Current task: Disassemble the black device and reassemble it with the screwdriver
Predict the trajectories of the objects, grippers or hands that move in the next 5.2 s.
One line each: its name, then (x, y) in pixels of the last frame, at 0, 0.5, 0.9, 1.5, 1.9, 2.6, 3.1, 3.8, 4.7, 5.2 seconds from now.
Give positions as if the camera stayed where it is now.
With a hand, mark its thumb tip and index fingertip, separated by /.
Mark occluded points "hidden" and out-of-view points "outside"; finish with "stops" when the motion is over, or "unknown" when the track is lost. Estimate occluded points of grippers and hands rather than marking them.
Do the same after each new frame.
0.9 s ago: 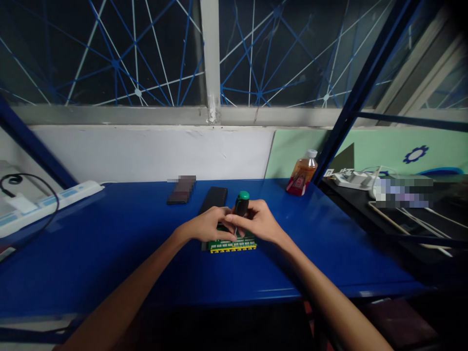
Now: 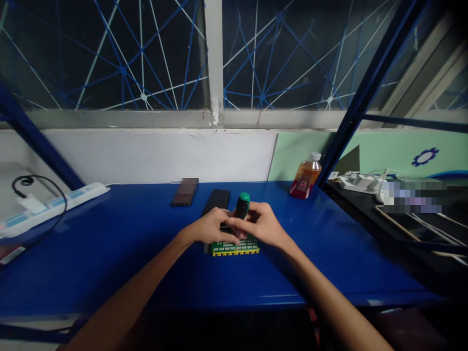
green and black screwdriver: (242, 208) (256, 196) (288, 179) (250, 187) (218, 196) (219, 199) (219, 200) (217, 201) (219, 202) (222, 201)
left hand: (241, 244)/(241, 239) (241, 235)/(244, 231) (246, 209)/(253, 203) (223, 215)/(227, 211) (215, 225)/(217, 224) (218, 228)/(216, 227) stops
right hand: (231, 224)/(234, 221) (244, 202)/(248, 204) (273, 179)/(275, 187) (238, 190)/(242, 191) (207, 203)/(217, 206) (210, 208)/(220, 209) (209, 211)/(219, 213) (210, 213)/(219, 213) (213, 215)/(213, 211) (212, 214)/(213, 207)

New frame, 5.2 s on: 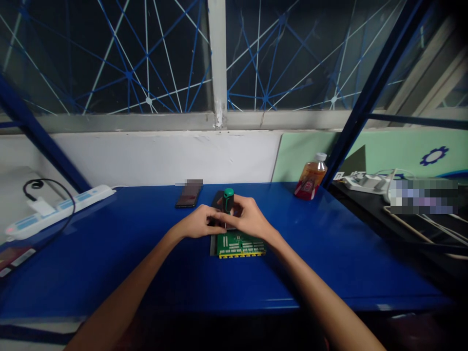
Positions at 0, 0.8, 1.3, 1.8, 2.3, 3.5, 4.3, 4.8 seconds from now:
right hand: (219, 216)/(219, 209) (218, 214)/(219, 205) (220, 212)/(219, 205) (220, 213)/(218, 202) (220, 213)/(219, 203) (219, 210)/(220, 195) (220, 207)/(222, 201) (222, 204)/(224, 200)

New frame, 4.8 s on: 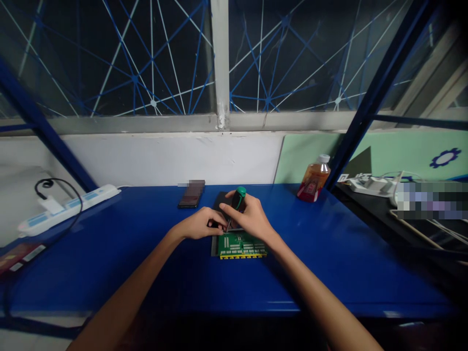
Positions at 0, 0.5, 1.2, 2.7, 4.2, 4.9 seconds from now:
green and black screwdriver: (237, 201) (238, 200) (286, 196) (280, 214) (282, 215) (289, 213)
green circuit board with yellow ports: (242, 245) (242, 245) (242, 245) (242, 244) (240, 219) (237, 213)
left hand: (224, 233)/(228, 233) (225, 234)/(228, 235) (247, 216)/(253, 216) (250, 259)/(247, 234) (237, 229)/(241, 210) (231, 220)/(236, 204)
right hand: (223, 205)/(226, 201) (224, 204)/(226, 201) (274, 193)/(281, 192) (267, 208)/(276, 201) (271, 196)/(276, 198) (245, 225)/(246, 201)

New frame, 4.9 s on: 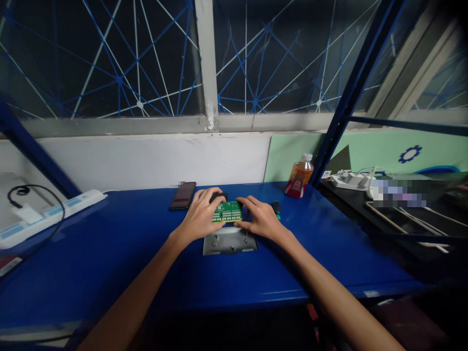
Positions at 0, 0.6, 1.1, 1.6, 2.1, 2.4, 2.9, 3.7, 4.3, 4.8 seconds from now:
green circuit board with yellow ports: (227, 212) (226, 203) (227, 200) (227, 202) (228, 199) (229, 197) (228, 200) (232, 199) (229, 204) (230, 207)
left hand: (222, 219)/(226, 203) (215, 215)/(216, 192) (209, 207)/(211, 187) (207, 207)/(210, 189) (209, 206)/(211, 183) (211, 206)/(211, 181) (212, 210)/(214, 189) (214, 195)/(213, 211) (215, 194)/(209, 218) (215, 194)/(210, 219)
right hand: (236, 223)/(236, 200) (240, 215)/(243, 195) (242, 213)/(245, 193) (242, 213)/(241, 197) (243, 211)/(243, 192) (243, 210)/(246, 188) (243, 211)/(246, 188) (253, 194)/(255, 207) (250, 196)/(248, 205) (250, 195)/(253, 206)

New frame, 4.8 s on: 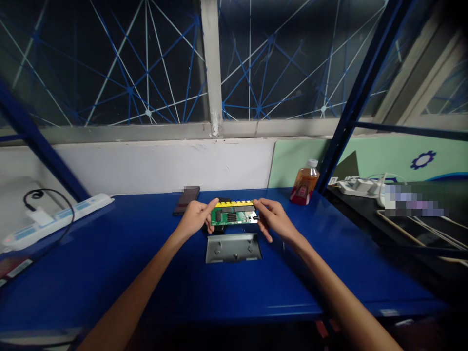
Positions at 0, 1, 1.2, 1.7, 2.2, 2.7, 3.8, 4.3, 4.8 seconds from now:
green circuit board with yellow ports: (234, 214) (235, 213) (235, 214) (235, 212) (234, 213) (231, 216) (237, 246) (234, 250) (235, 251)
left hand: (219, 201)/(213, 225) (221, 202)/(213, 226) (222, 203)/(209, 225) (220, 197)/(217, 218) (221, 200)/(220, 220) (220, 200)/(217, 223) (225, 264)/(227, 232) (223, 269)/(225, 243) (222, 266)/(226, 242)
right hand: (255, 201)/(257, 213) (253, 200)/(263, 218) (253, 199)/(262, 217) (254, 201)/(260, 217) (252, 204)/(256, 222) (248, 203)/(254, 225) (259, 260)/(255, 235) (254, 262)/(251, 243) (255, 258)/(254, 238)

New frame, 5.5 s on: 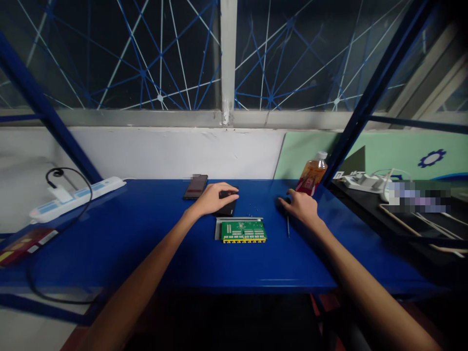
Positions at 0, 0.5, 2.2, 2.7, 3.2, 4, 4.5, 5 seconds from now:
green and black screwdriver: (286, 208) (287, 209) (288, 209) (290, 189) (273, 179) (271, 182) stops
left hand: (238, 199)/(240, 195) (235, 220)/(237, 219) (241, 247)/(247, 223) (249, 232)/(248, 217) (252, 235)/(250, 221) (247, 212)/(241, 212) (243, 209)/(240, 212) (242, 209)/(242, 214)
right hand: (280, 198)/(288, 197) (280, 203)/(287, 201) (281, 203)/(285, 199) (290, 180)/(290, 180) (272, 176)/(277, 170) (272, 176)/(273, 173) stops

